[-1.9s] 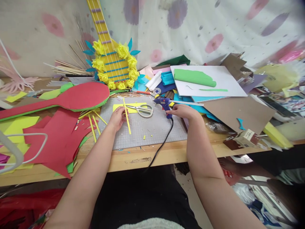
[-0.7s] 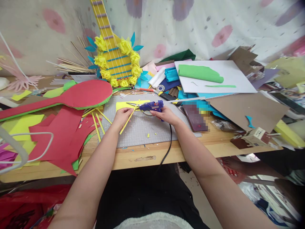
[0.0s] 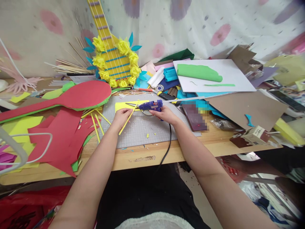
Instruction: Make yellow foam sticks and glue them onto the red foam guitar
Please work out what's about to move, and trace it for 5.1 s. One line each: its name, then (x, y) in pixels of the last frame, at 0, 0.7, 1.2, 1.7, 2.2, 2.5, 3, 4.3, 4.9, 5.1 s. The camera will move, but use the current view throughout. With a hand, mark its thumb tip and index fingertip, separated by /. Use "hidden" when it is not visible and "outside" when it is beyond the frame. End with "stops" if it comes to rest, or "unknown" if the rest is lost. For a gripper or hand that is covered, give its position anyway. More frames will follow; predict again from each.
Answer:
blue hot glue gun: (152, 106) (154, 106) (153, 106) (154, 105) (153, 106) (153, 107) (152, 107) (163, 99) stops
right hand: (149, 111)/(154, 115) (150, 111)/(153, 113) (149, 111)/(152, 113) (149, 111)/(151, 112) (150, 112)/(151, 112) (150, 113)/(150, 112) (149, 113)/(149, 112) (158, 103)/(160, 104) (160, 112)/(168, 111) (142, 109)/(143, 110)

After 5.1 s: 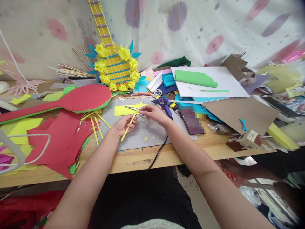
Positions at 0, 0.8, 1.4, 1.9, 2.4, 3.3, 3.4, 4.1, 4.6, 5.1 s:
left hand: (135, 115)/(136, 114) (137, 115)/(136, 116) (135, 115)/(135, 116) (138, 116)/(136, 117) (135, 113)/(138, 115) (139, 118)/(138, 119) (139, 118)/(138, 120) (138, 117)/(139, 120) (139, 117)/(139, 122) (138, 113)/(137, 115)
right hand: (141, 112)/(142, 113) (137, 104)/(141, 113) (139, 109)/(143, 112) (137, 107)/(145, 108) (143, 105)/(146, 112) (140, 108)/(141, 113) (137, 110)/(139, 114) (138, 110)/(136, 113) (141, 107)/(139, 112) (142, 110)/(141, 107)

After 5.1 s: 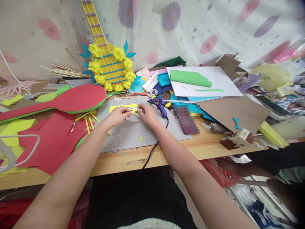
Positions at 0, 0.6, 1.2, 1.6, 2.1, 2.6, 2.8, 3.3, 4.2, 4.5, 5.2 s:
yellow foam stick: (125, 116) (114, 112) (109, 112) (110, 113) (109, 114) (109, 115) (109, 115) (111, 116) (109, 116) (113, 116) (112, 117)
white-handled scissors: (135, 111) (139, 109) (128, 116) (126, 117) (125, 116) (127, 117) (127, 116) (129, 115) (126, 117) (130, 114) (129, 115)
left hand: (132, 113)/(132, 115) (120, 111)/(119, 112) (116, 108)/(114, 109) (117, 111)/(115, 112) (116, 111)/(114, 113) (117, 112)/(117, 114) (117, 113)/(117, 113) (118, 114)/(116, 113) (119, 113)/(117, 114) (119, 113)/(118, 115) (119, 113)/(119, 117)
right hand: (137, 110)/(136, 107) (142, 112)/(141, 108) (125, 122)/(132, 120) (123, 123)/(131, 121) (123, 122)/(131, 122) (125, 123)/(132, 121) (125, 124)/(132, 121) (126, 120)/(133, 119) stops

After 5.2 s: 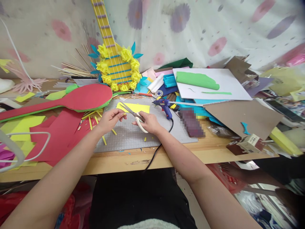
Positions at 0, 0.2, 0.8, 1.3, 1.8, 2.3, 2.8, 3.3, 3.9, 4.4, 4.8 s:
yellow foam stick: (119, 116) (118, 117) (119, 117) (118, 117) (118, 118) (118, 118) (119, 117) (115, 121) (112, 120) (113, 121) (116, 121)
white-handled scissors: (135, 116) (134, 118) (137, 114) (134, 117) (135, 117) (134, 118) (138, 113) (141, 113) stops
left hand: (125, 114)/(126, 117) (126, 114)/(126, 117) (126, 117)/(124, 116) (127, 116)/(126, 116) (124, 115)/(125, 117) (125, 115)/(125, 119) (125, 115)/(126, 117) (133, 115)/(133, 116) (132, 116)/(132, 117) (135, 118)/(134, 119) (136, 120)/(137, 122)
right hand: (132, 122)/(140, 121) (131, 126)/(137, 122) (133, 121)/(140, 121) (131, 125)/(138, 122) (132, 124)/(138, 121) (132, 125)/(138, 122) (136, 117)/(141, 117) (144, 116)/(145, 110) (154, 117)/(155, 120) (150, 115)/(150, 118) (151, 115)/(149, 115)

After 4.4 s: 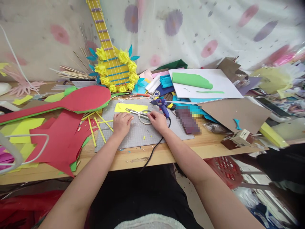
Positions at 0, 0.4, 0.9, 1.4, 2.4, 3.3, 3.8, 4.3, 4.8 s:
yellow foam stick: (112, 121) (115, 121) (123, 120) (136, 119) (120, 117) (109, 119) stops
white-handled scissors: (141, 114) (141, 114) (141, 114) (141, 114) (140, 114) (135, 114) stops
left hand: (133, 117)/(133, 119) (135, 119)/(135, 122) (142, 126)/(143, 126) (145, 132)/(149, 132) (126, 114)/(127, 112) stops
right hand: (148, 115)/(149, 118) (149, 114)/(148, 115) (143, 114)/(143, 115) (130, 117)/(129, 116) (142, 115)/(142, 112) (133, 122)/(139, 116) stops

